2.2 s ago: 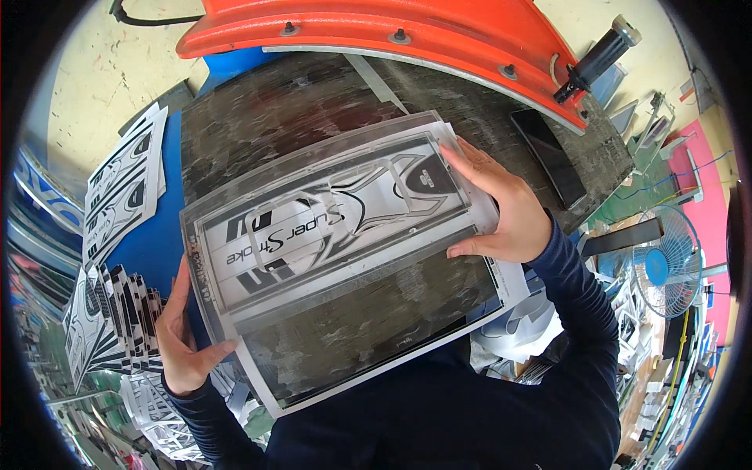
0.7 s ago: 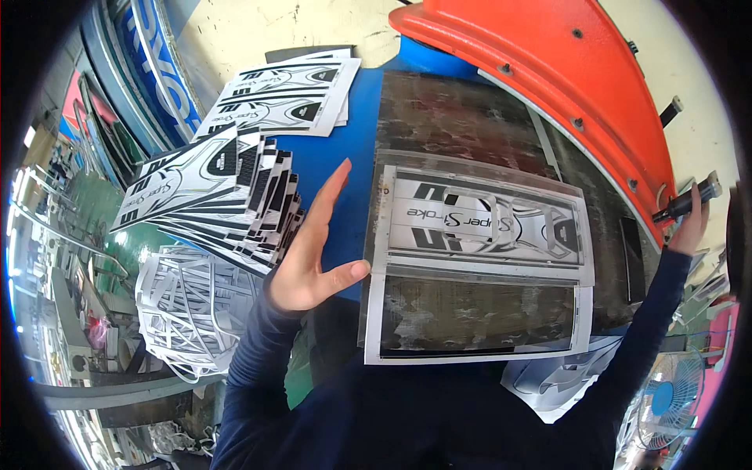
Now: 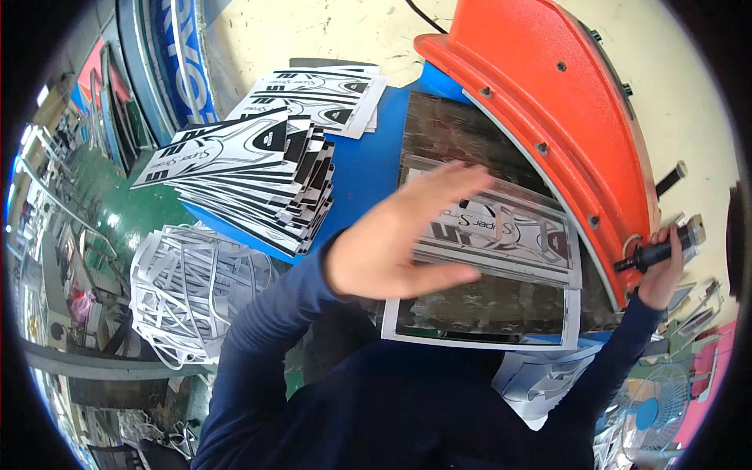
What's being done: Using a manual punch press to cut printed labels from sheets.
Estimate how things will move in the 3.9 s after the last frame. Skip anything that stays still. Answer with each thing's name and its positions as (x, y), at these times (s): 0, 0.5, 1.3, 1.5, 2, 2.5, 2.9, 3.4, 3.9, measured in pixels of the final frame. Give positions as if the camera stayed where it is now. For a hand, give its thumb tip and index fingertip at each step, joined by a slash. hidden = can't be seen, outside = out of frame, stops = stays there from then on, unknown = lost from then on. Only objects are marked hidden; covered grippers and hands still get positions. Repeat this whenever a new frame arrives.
red press swing head with handles: (564, 117) (530, 129) (509, 163) (513, 169) (523, 171) (564, 142) (576, 116) (575, 121) (548, 85)
left hand: (463, 274)/(486, 181) (602, 278)/(681, 202) (416, 168)/(402, 91) (411, 172)/(391, 80) (421, 305)/(361, 99) (407, 267)/(386, 165) (402, 266)/(384, 166) stops
right hand: (674, 232)/(669, 228) (676, 243)/(699, 221) (667, 227)/(692, 220) (666, 227)/(692, 219) (679, 216)/(706, 214) (692, 258)/(682, 218) (684, 207)/(680, 213) (660, 200)/(679, 203) (500, 290)/(524, 246)

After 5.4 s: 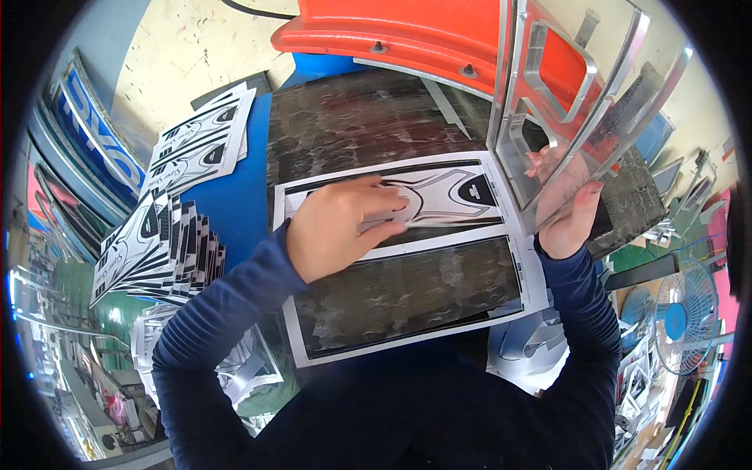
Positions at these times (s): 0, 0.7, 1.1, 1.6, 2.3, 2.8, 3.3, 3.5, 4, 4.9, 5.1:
clear acrylic cutting die: (576, 112) (559, 84) (557, 81) (570, 107) (580, 151) (591, 133) (593, 134) (595, 129) (602, 135) (586, 100) (437, 145)
black and white SuperStroke label: (405, 206) (70, 197) (123, 254) stops
white sheet border with cut-out windows: (405, 249) (405, 249) (405, 249) (402, 257) (220, 353) stops
printed sheet with two labels: (200, 143) (200, 143) (200, 143) (200, 143) (200, 143) (200, 143) (206, 141) (207, 135) (228, 57) (385, 201) (380, 199)
left hand: (401, 241)/(404, 203) (83, 230)/(70, 212) (127, 283)/(122, 254) (279, 327)/(278, 306) (83, 298)/(70, 279) (196, 190)/(198, 155) (189, 190)/(188, 166) (190, 177)/(188, 167) (169, 72)/(172, 59) (308, 266)/(307, 197) (292, 283)/(287, 217)
right hand: (601, 188)/(552, 145) (613, 188)/(563, 143) (613, 187)/(561, 146) (628, 185)/(577, 148) (640, 202)/(602, 161) (640, 224)/(593, 180) (638, 223)/(590, 178) (637, 225)/(588, 179) (639, 228)/(587, 177) (591, 229)/(594, 174) (514, 249)/(541, 187)

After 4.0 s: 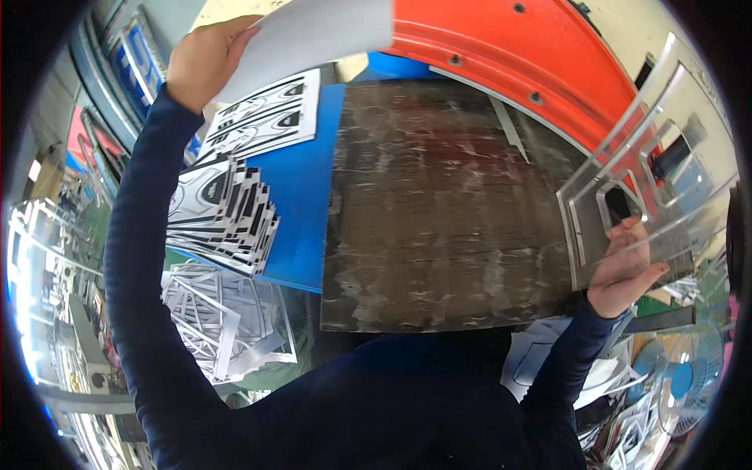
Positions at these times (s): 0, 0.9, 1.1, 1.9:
clear acrylic cutting die: (646, 179) (636, 144) (500, 162) (432, 229)
printed sheet with two labels: (311, 41) (446, 205) (439, 203) (436, 196)
left hand: (252, 43)/(256, 31) (361, 251)/(373, 186) (339, 266)/(348, 202) (337, 301)/(328, 211)
right hand: (666, 273)/(628, 218) (624, 265)/(634, 215) (553, 272)/(586, 218) (482, 300)/(505, 252)

